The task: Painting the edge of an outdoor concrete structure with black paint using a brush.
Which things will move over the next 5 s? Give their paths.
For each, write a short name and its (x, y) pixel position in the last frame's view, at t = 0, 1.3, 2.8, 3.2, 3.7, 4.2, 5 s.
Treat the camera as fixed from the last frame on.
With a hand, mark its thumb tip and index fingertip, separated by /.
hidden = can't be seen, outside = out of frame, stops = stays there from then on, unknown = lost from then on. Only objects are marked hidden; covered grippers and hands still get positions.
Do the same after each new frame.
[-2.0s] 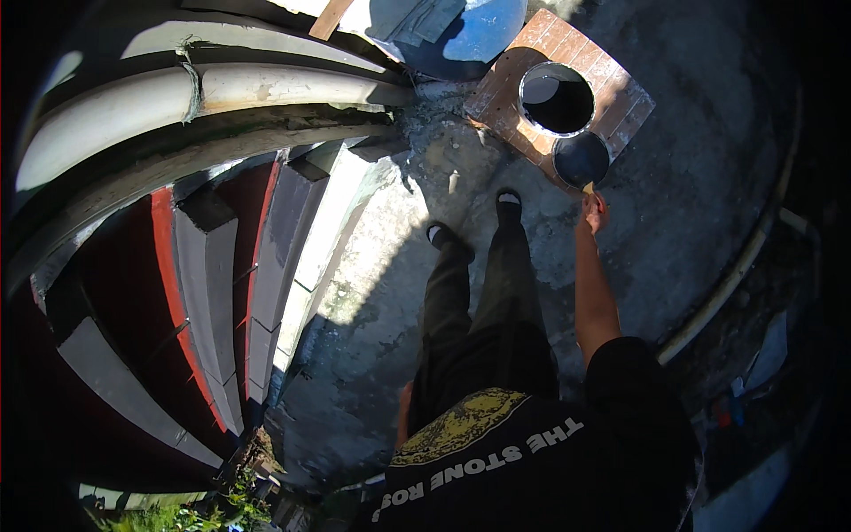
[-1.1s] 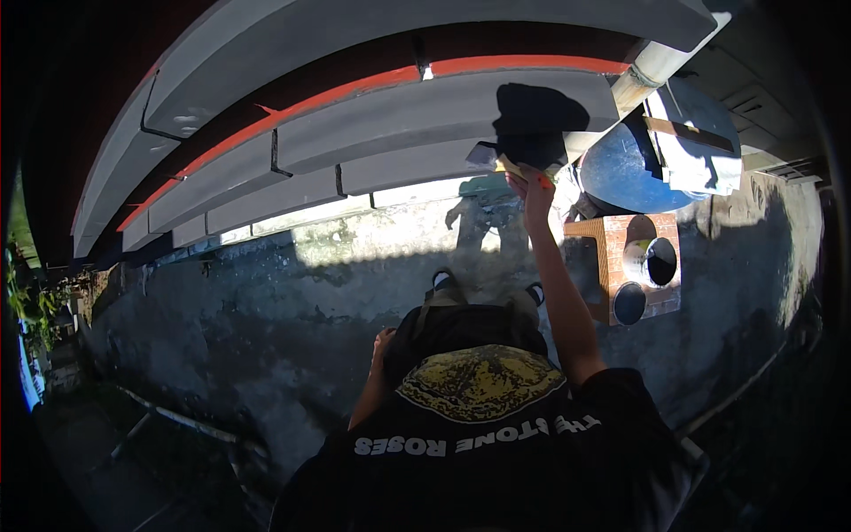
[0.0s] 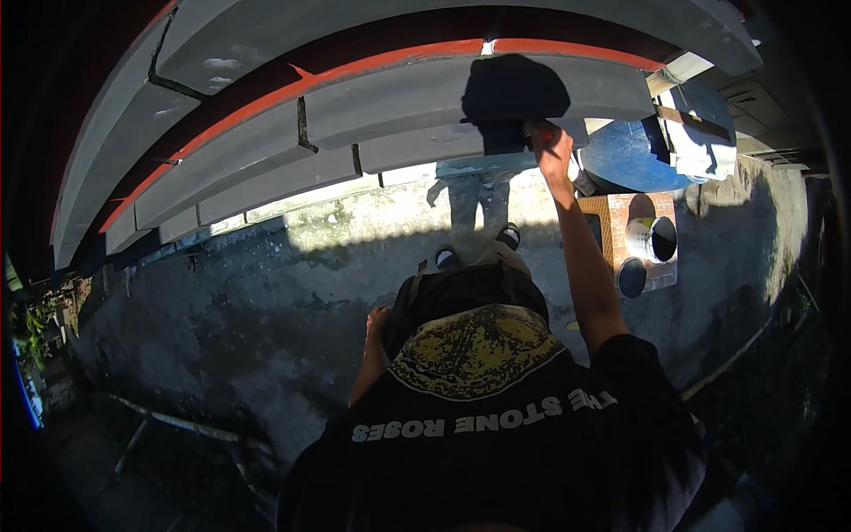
paintbrush with orange-tipped wooden handle: (537, 134) (432, 150) (426, 155) (495, 146) (413, 153) (449, 155) (484, 149)
right hand: (531, 126)/(533, 125) (433, 150)/(434, 148) (427, 156)/(427, 153) (491, 143)/(493, 140) (417, 153)/(418, 147) (450, 167)/(451, 159) (492, 148)/(490, 144)

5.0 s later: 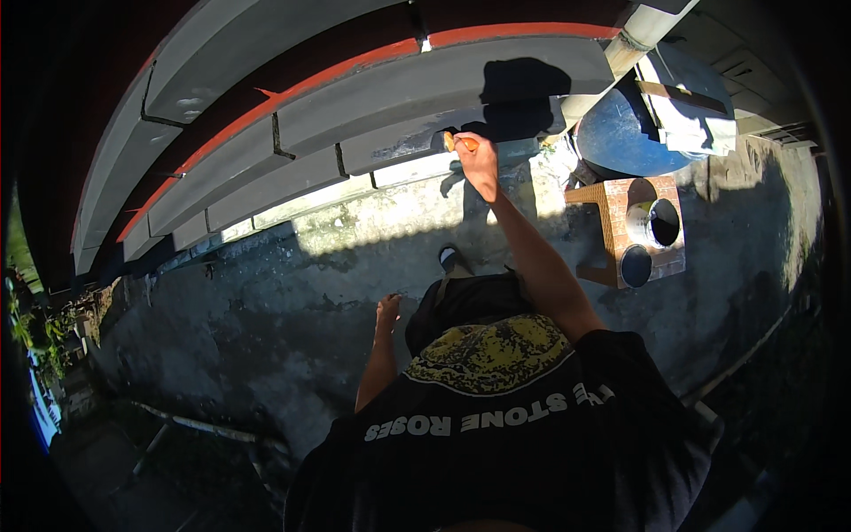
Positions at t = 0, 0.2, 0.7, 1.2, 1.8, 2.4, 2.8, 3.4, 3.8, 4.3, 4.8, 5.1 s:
paintbrush with orange-tipped wooden handle: (452, 141) (590, 156) (629, 319) (647, 278) (630, 271) (641, 256) (629, 250) (622, 265) (626, 273) (632, 269) (635, 273) (644, 278)
left hand: (400, 296)/(397, 296) (419, 293)/(416, 291) (466, 283)/(460, 279) (473, 274)/(462, 267) (448, 309)/(440, 305) (573, 266)/(567, 258) (602, 264)/(604, 261) (605, 272)/(605, 260) (605, 275)/(603, 259) (609, 277)/(614, 264) (609, 280)/(615, 269) (562, 271)/(561, 255)
right hand: (459, 140)/(458, 136) (587, 158)/(587, 154) (631, 314)/(628, 316) (643, 280)/(645, 277) (627, 271)/(628, 272) (641, 259)/(641, 259) (625, 259)/(628, 254) (622, 280)/(622, 273) (626, 290)/(627, 287) (631, 285)/(633, 275) (640, 282)/(639, 279) (654, 295)/(649, 290)

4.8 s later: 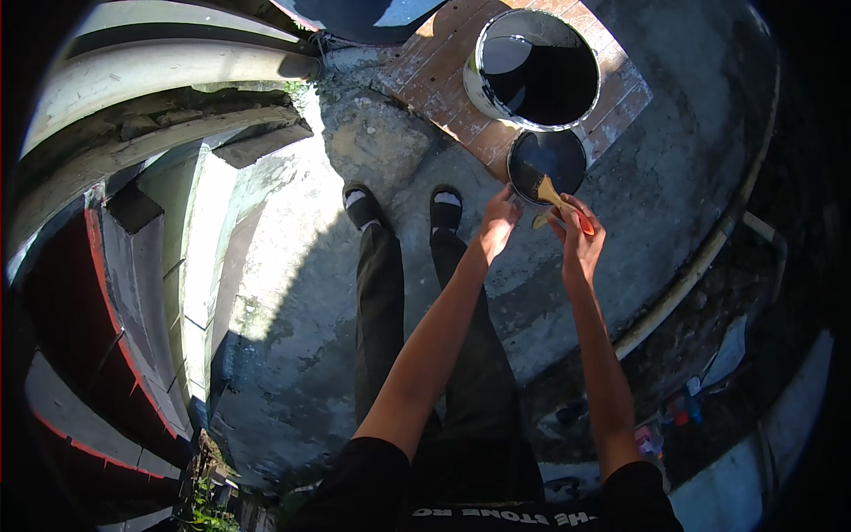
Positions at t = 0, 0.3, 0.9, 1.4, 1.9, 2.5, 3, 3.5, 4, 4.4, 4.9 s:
paintbrush with orange-tipped wooden handle: (549, 193) (562, 222) (186, 310) (140, 361) (119, 335) (155, 352) (124, 206) (136, 303) (140, 324) (137, 345) (118, 314)
left hand: (516, 212)/(520, 181) (426, 256)/(414, 230) (329, 399)/(330, 391) (356, 415)/(355, 407) (312, 409)/(313, 399) (309, 422)/(312, 411) (327, 423)/(325, 413) (312, 416)/(304, 406) (316, 418)/(314, 406) (296, 401)/(296, 390) (311, 403)/(311, 390)
right hand: (567, 210)/(564, 197) (601, 255)/(587, 239) (196, 327)/(194, 295) (146, 366)/(137, 360) (117, 341)/(118, 329) (148, 342)/(150, 336) (116, 202)/(115, 188) (129, 298)/(128, 289) (141, 324)/(139, 315) (126, 343)/(130, 334) (117, 321)/(115, 308)

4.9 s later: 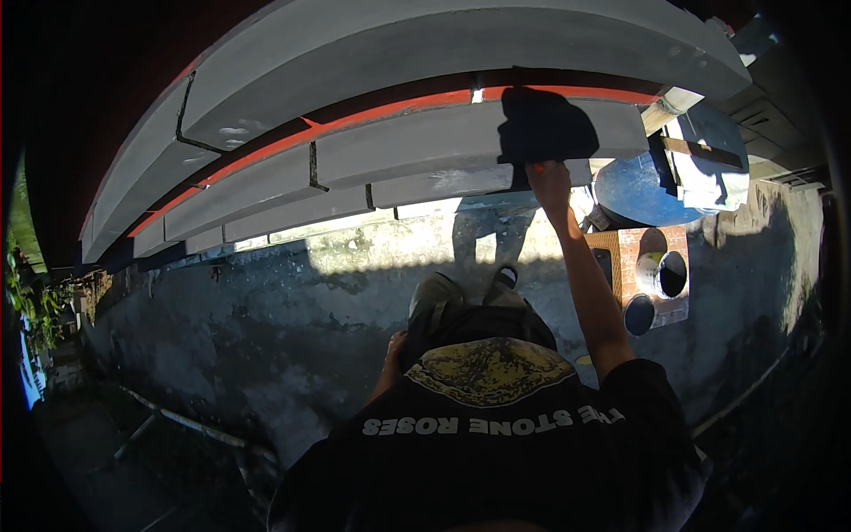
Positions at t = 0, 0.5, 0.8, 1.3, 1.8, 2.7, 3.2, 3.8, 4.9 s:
paintbrush with orange-tipped wooden handle: (536, 168) (411, 178) (518, 166) (500, 175) (640, 292) (678, 284) (661, 278) (669, 286) (662, 305)
left hand: (412, 342)/(413, 335) (380, 329)/(382, 323) (367, 316)/(369, 312) (388, 318)/(393, 316) (403, 286)/(406, 285) (589, 300)/(590, 294) (619, 318)/(615, 314) (619, 317)/(615, 317) (628, 314)/(624, 317)
right hand: (524, 164)/(532, 161) (408, 178)/(412, 168) (498, 156)/(502, 159) (488, 167)/(494, 166) (647, 302)/(646, 293) (677, 295)/(681, 286) (662, 286)/(662, 274) (671, 297)/(671, 292) (663, 318)/(665, 312)

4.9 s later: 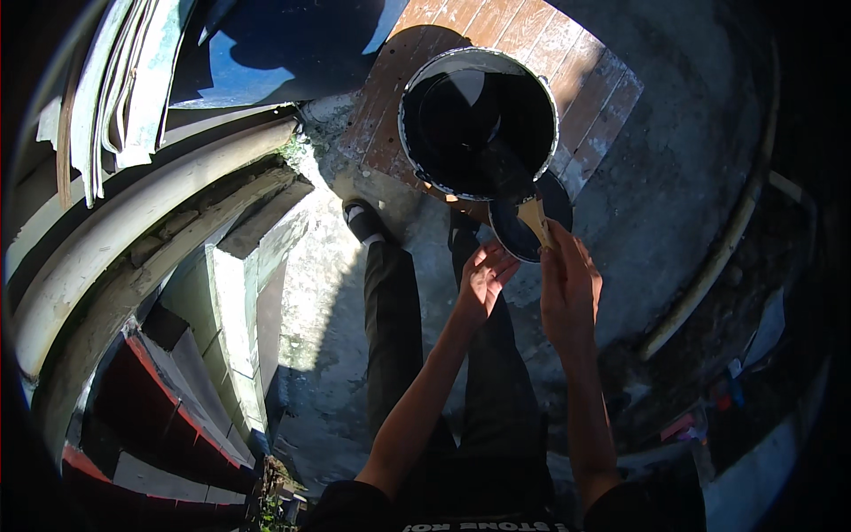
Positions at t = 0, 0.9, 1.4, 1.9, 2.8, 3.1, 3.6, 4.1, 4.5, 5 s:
paintbrush with orange-tipped wooden handle: (531, 213) (528, 279) (515, 272) (522, 255) (522, 243) (540, 254) (518, 278) (510, 271) (513, 258) (561, 270)
left hand: (493, 256)/(501, 243) (489, 261)/(494, 245) (494, 254)/(495, 243) (509, 245)/(499, 237) (511, 229)/(490, 238) (482, 232)/(485, 234) (486, 252)/(489, 239) (501, 258)/(491, 237) (503, 240)/(487, 225) (468, 228)/(472, 225)
right hand: (555, 252)/(553, 223) (540, 321)/(542, 287) (521, 317)/(525, 279) (539, 264)/(527, 246) (542, 255)/(530, 240) (563, 279)/(560, 254) (522, 309)/(528, 286) (518, 284)/(515, 271) (527, 265)/(512, 270) (582, 293)/(566, 287)

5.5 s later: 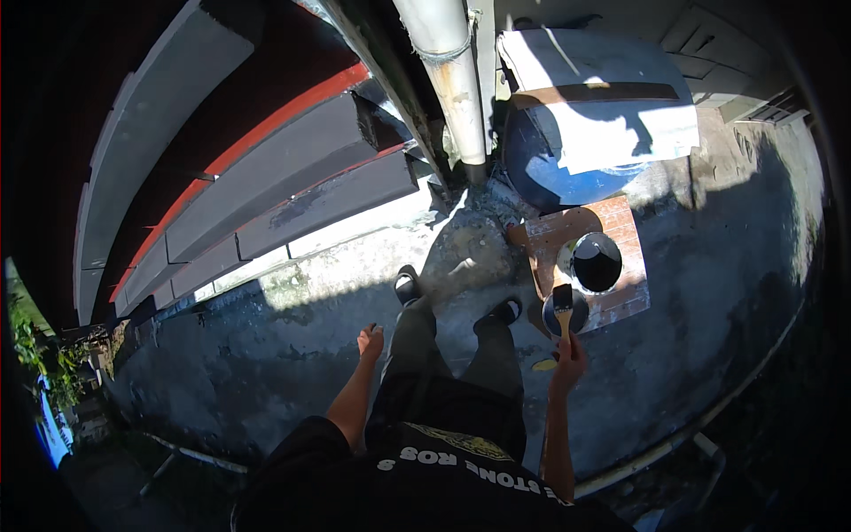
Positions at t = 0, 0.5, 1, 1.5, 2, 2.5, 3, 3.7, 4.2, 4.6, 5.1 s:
paintbrush with orange-tipped wooden handle: (564, 317) (389, 252) (274, 237) (326, 205) (256, 249) (291, 220) (248, 245) (257, 236) (234, 250) (251, 245) (254, 242)
left hand: (381, 326)/(375, 322) (330, 333)/(330, 331) (303, 333)/(307, 331) (302, 359)/(306, 359) (292, 364)/(297, 362) (279, 355)/(283, 352) (277, 341)/(281, 337) (275, 341)/(278, 338) (276, 348)/(280, 345) (266, 339)/(271, 339) (269, 342)/(274, 344)
right hand: (567, 340)/(569, 331) (413, 258)/(412, 253) (277, 229)/(284, 228) (324, 202)/(329, 197) (253, 252)/(256, 242) (286, 223)/(292, 217) (245, 243)/(252, 240) (250, 234)/(257, 231) (234, 253)/(238, 248) (250, 244)/(255, 238) (251, 241)/(257, 236)

